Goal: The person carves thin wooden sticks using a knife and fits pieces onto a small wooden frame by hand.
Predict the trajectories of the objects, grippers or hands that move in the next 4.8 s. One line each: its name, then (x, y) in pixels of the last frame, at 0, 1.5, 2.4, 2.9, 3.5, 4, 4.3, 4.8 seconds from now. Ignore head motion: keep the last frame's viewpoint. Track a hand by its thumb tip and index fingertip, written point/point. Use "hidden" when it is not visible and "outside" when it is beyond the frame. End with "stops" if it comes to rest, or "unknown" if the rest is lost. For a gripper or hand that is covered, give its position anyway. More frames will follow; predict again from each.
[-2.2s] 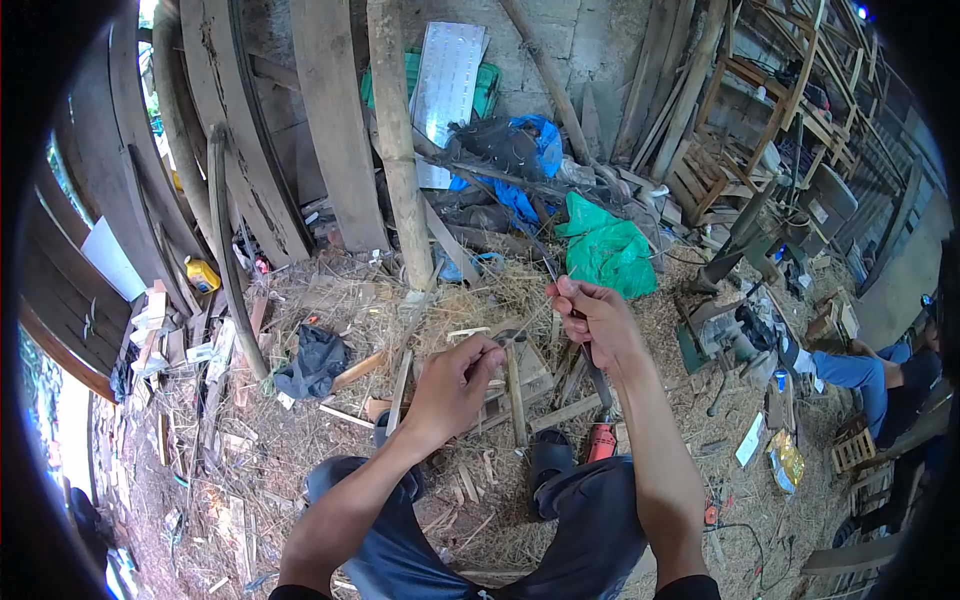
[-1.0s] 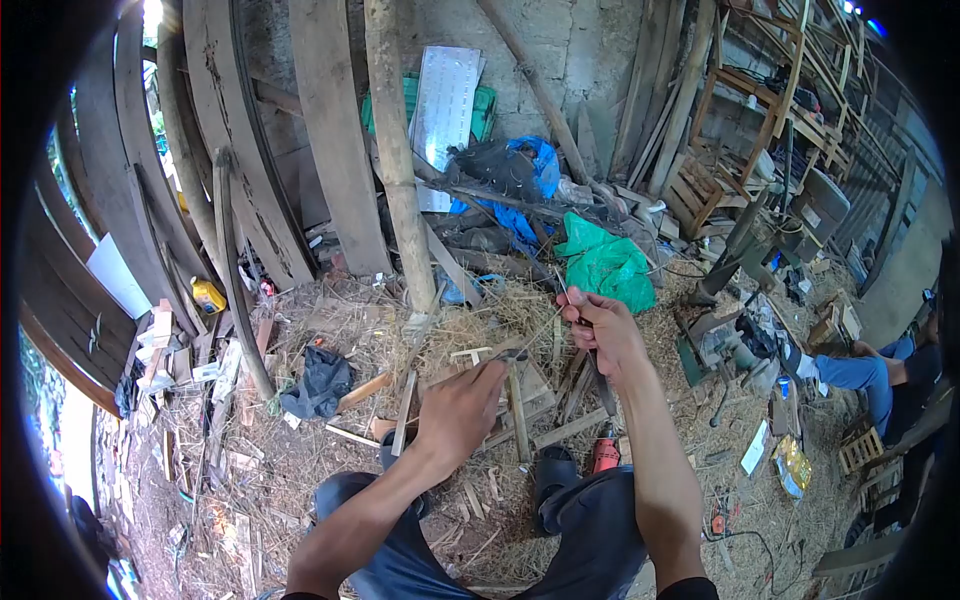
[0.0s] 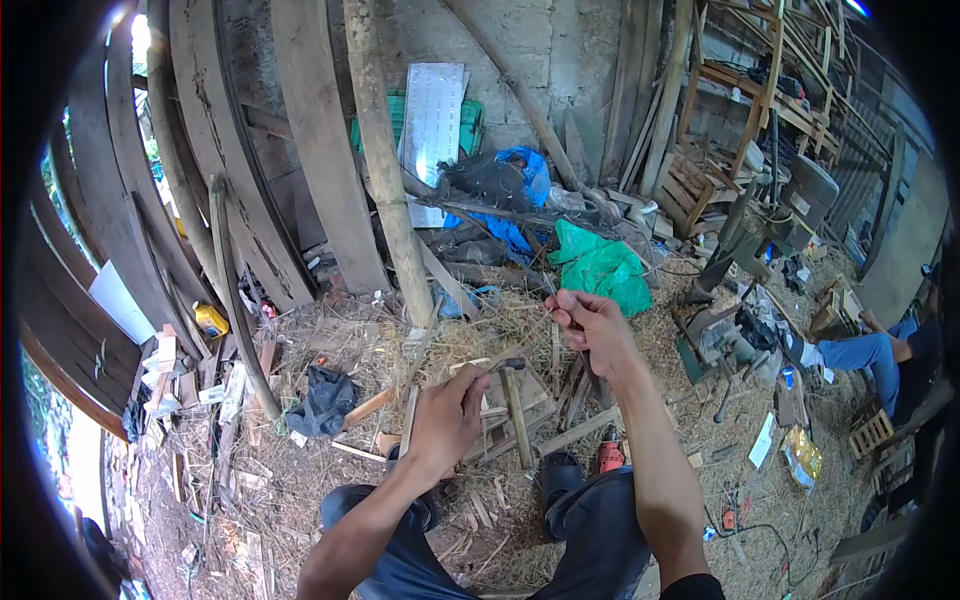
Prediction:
carving knife with dark handle: (579, 345) (574, 323) (516, 387) (534, 380) (517, 386) (567, 352) (526, 383) (605, 339)
thin wooden stick: (537, 333) (519, 330) (520, 321) (524, 323) (526, 317) (534, 323) (536, 326) (526, 340)
right hand: (561, 292)/(546, 305) (571, 286)/(553, 288) (488, 351)/(482, 358) (510, 335)/(506, 347) (496, 346)/(489, 349) (553, 306)/(546, 314) (496, 347)/(490, 357) (609, 279)/(598, 285)

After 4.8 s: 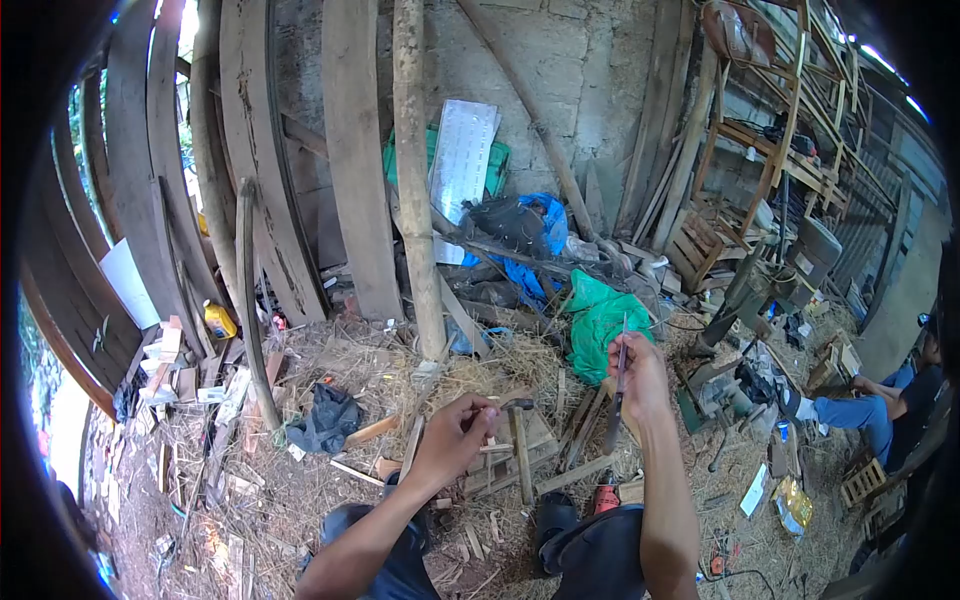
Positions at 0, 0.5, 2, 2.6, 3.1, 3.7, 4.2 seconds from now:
carving knife with dark handle: (619, 385) (548, 417) (575, 400) (582, 408) (589, 397) (633, 391) (545, 415)
thin wooden stick: (552, 381) (551, 363) (552, 373) (568, 369) (557, 370) (545, 381) (556, 368)
left hand: (492, 413)/(494, 415) (501, 409)/(499, 403) (497, 407)/(496, 406) (493, 409)/(493, 411) (490, 403)/(491, 409) (465, 401)/(470, 411) (490, 397)/(496, 407)
right hand: (628, 331)/(618, 336) (532, 373)/(521, 379) (558, 355)/(549, 360) (560, 363)/(552, 372) (586, 346)/(573, 352) (637, 332)/(626, 337) (529, 378)/(515, 378)

